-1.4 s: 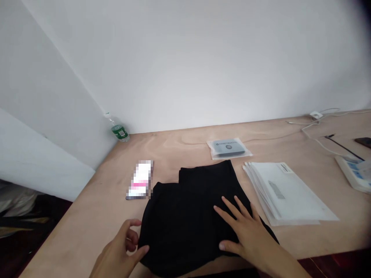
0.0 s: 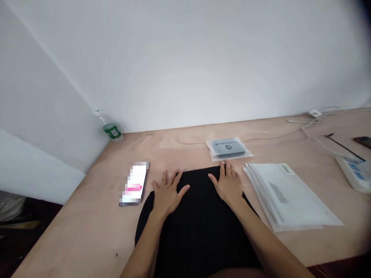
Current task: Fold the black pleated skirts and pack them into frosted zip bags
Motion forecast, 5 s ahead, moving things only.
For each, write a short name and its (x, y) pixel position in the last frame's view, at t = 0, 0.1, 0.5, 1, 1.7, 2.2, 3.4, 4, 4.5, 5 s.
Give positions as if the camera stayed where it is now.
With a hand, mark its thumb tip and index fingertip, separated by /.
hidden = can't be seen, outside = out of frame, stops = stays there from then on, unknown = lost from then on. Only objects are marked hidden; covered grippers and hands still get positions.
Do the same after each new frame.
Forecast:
frosted ROCKBROS zip bag: (228, 148) (228, 148) (228, 148) (228, 148) (210, 219) (221, 240) (192, 209) (212, 211) (255, 201) (288, 194)
black skirt: (228, 148) (228, 148) (228, 148) (229, 148) (211, 219) (221, 241) (192, 210) (216, 209) (191, 190) (193, 210)
black skirt: (200, 220) (200, 220) (201, 230) (201, 229) outside stops
left hand: (188, 187)/(182, 171) (188, 187)/(182, 171) (194, 187)/(186, 170) (220, 206)/(212, 184) (176, 180)/(184, 188) (202, 194)/(198, 207) unknown
right hand: (211, 175)/(224, 163) (211, 175)/(224, 163) (213, 171)/(223, 161) (211, 153)/(211, 152) (237, 198)/(258, 214) (203, 185)/(206, 194) (233, 182)/(227, 186) (224, 208)/(217, 197) unknown

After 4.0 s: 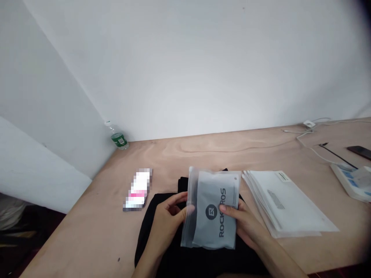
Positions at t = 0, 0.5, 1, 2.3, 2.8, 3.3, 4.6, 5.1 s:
frosted ROCKBROS zip bag: (211, 210) (251, 203) (283, 198) (288, 200) stops
black skirt: (214, 210) (192, 191) (194, 208) (202, 218) (197, 239) (206, 223) (207, 229) (205, 231)
left hand: (193, 207)/(190, 195) (187, 201)/(183, 193) (178, 210)/(189, 202) (198, 238)/(204, 222) unknown

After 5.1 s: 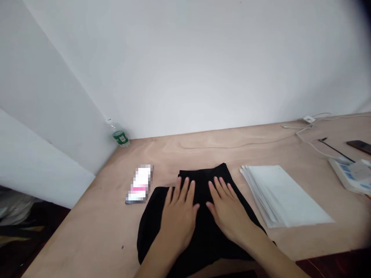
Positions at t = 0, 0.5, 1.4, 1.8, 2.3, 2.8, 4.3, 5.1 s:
left hand: (193, 203)/(193, 184) (194, 181)/(192, 170) (188, 181)/(185, 169) (188, 179)/(184, 169) (189, 199)/(188, 183) (182, 172)/(181, 166) (179, 199)/(186, 197) unknown
right hand: (210, 201)/(210, 183) (203, 179)/(210, 166) unknown

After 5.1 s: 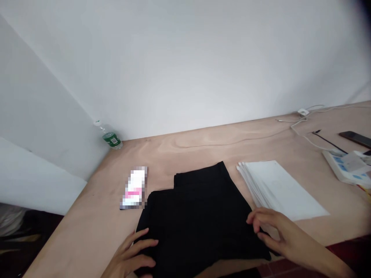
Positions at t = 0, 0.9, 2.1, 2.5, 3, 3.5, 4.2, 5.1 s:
black skirt: (198, 218) (196, 219) (194, 222) (193, 223) (194, 213) (190, 209) (196, 205) (197, 205)
right hand: (260, 230)/(258, 232) (237, 191)/(235, 186) (204, 222)/(194, 218) (203, 223)/(193, 217) (204, 207)/(201, 194) (208, 210)/(203, 206) (213, 207)/(215, 192) (233, 192)/(237, 177)

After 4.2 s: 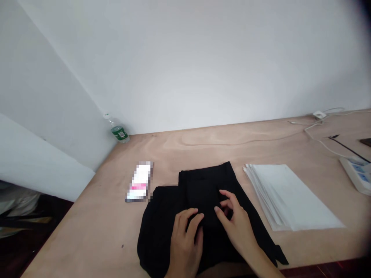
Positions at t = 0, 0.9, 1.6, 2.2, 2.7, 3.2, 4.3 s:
frosted ROCKBROS zip bag: (291, 194) (291, 194) (222, 175) (195, 175) (198, 179) (193, 172) (211, 192)
black skirt: (203, 205) (204, 205) (202, 212) (202, 212) (208, 215) (239, 219) hidden
left hand: (196, 225)/(204, 215) (201, 229)/(213, 226) (201, 227)/(209, 216) (181, 211)/(188, 195) (183, 209)/(189, 194) (185, 196)/(191, 179) (203, 227)/(224, 213)
right hand: (218, 207)/(221, 193) (240, 194)/(245, 179) (230, 208)/(216, 193) (227, 206)/(229, 190) (210, 194)/(214, 182) (236, 207)/(231, 199) unknown

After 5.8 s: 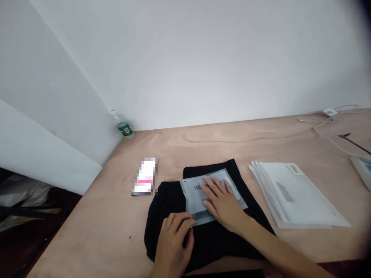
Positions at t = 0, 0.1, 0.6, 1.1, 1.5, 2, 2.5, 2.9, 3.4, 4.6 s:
frosted ROCKBROS zip bag: (213, 195) (213, 196) (212, 196) (205, 199) (212, 202) (209, 201) (209, 203) (209, 199) (219, 135) (230, 148)
black skirt: (213, 197) (213, 198) (213, 198) (205, 201) (212, 204) (209, 203) (209, 204) (209, 201) (219, 135) (230, 149)
black skirt: (209, 239) (209, 239) (209, 239) (209, 239) (209, 239) (209, 239) (209, 239) (209, 239) (209, 239) (213, 213)
left hand: (189, 228)/(197, 224) (185, 229)/(192, 224) (183, 227)/(190, 228) (174, 223)/(178, 225) (196, 215)/(200, 197) (210, 200)/(209, 183) (202, 202)/(192, 182) (185, 193)/(183, 178) (191, 206)/(191, 192) (189, 167)/(187, 163)
right hand: (206, 203)/(200, 185) (204, 214)/(195, 197) (192, 227)/(188, 230) (242, 214)/(237, 217) (232, 213)/(227, 191) (213, 195)/(212, 179) (213, 210)/(209, 189) (226, 216)/(218, 219) (234, 138)/(231, 139) (235, 163)/(236, 161)

